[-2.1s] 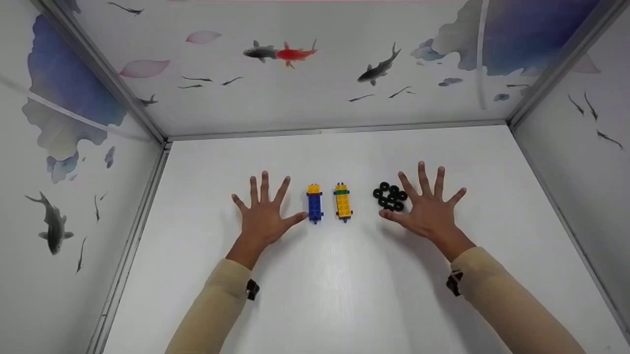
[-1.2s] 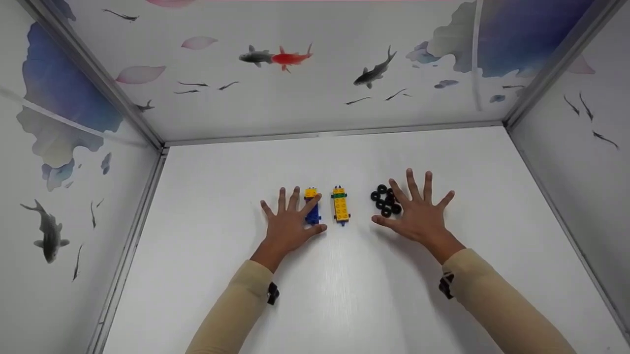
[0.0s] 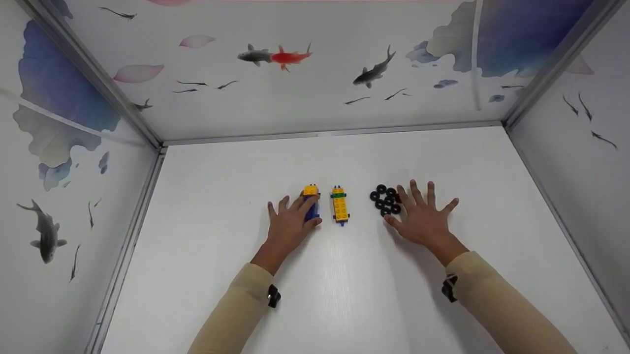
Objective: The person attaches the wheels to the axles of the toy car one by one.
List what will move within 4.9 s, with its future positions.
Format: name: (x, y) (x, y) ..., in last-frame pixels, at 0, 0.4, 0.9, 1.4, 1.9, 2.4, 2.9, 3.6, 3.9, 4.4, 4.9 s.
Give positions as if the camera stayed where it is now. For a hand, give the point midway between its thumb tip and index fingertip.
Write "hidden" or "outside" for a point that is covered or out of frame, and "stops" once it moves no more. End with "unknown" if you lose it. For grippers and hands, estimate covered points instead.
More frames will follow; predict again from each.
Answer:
blue and yellow toy car: (311, 203) (308, 200) (303, 198) (302, 197) (307, 199) (306, 206) (306, 206) (307, 207) (310, 207) (315, 209) (320, 212)
black toy wheel: (398, 198) (398, 198) (398, 198) (398, 198) (398, 198) (398, 198) (398, 198) (406, 203) (394, 194) (355, 193) (331, 198)
left hand: (324, 209) (322, 206) (319, 202) (306, 193) (305, 193) (306, 197) (307, 199) (307, 199) (309, 202) (315, 204) (320, 206)

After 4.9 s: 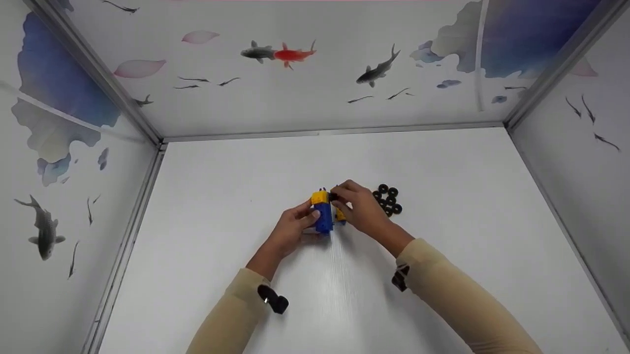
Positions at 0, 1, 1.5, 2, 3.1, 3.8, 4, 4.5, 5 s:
right hand: (336, 199) (337, 198) (339, 196) (340, 198) (369, 210) (388, 216) (390, 216) (390, 215) (382, 209)

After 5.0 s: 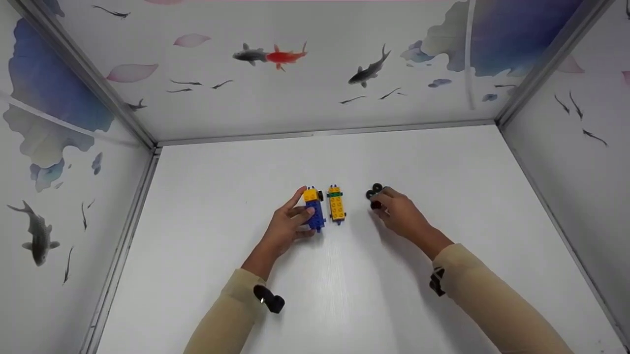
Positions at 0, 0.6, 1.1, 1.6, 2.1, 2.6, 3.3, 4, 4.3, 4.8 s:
black toy wheel: (376, 205) (363, 206) (349, 209) (339, 213) (334, 217) stops
right hand: (377, 208) (362, 210) (349, 214) (340, 219) (335, 223) stops

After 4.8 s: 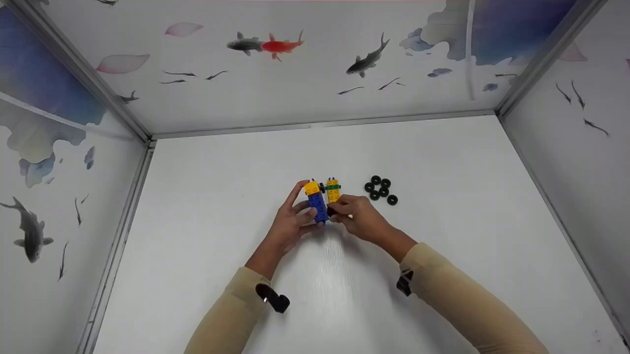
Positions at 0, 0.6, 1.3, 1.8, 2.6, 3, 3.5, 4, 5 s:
blue and yellow toy car: (316, 202) (317, 201) (318, 201) (319, 198) (323, 201) (328, 204) (331, 205) (330, 204) (326, 203)
black toy wheel: (322, 188) (322, 187) (324, 187) (325, 185) (330, 187) (333, 188) (338, 190) (343, 191) (337, 212)
black toy wheel: (331, 211) (331, 211) (332, 211) (332, 208) (335, 214) (338, 218) (340, 220) (337, 219) (313, 209)
left hand: (315, 195) (316, 195) (319, 195) (315, 192) (324, 199) (330, 203) (334, 207) (331, 206) (311, 191)
right hand: (332, 214) (332, 213) (333, 214) (334, 212) (336, 188) (330, 184) (329, 186) (331, 186) (339, 199)

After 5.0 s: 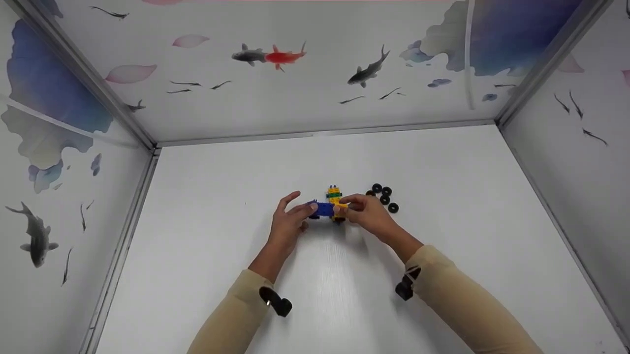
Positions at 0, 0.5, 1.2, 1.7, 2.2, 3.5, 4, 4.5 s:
blue and yellow toy car: (328, 210) (325, 213) (323, 219) (322, 218) (322, 213) (324, 212) (317, 208) (315, 208)
black toy wheel: (339, 219) (331, 226) (318, 235) (316, 234) (315, 228) hidden hidden hidden
black toy wheel: (314, 216) (311, 213) hidden hidden (313, 202) hidden hidden (306, 200)
left hand: (312, 199) (315, 193) (322, 194) (325, 198) (327, 197) (330, 206) (325, 207) (322, 205)
right hand: (340, 207) (337, 214) (329, 217) (330, 212) (332, 210) (335, 210) (336, 212) (355, 209)

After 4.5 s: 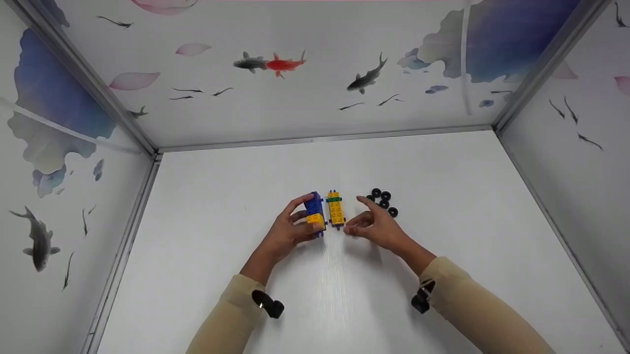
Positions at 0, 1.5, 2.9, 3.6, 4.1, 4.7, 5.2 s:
black toy wheel: (393, 211) (392, 210) (383, 207) (364, 204) (355, 205) (342, 204) (336, 205)
right hand: (355, 213) (395, 212) (384, 209) (367, 207) (357, 207) (344, 207) (337, 208)

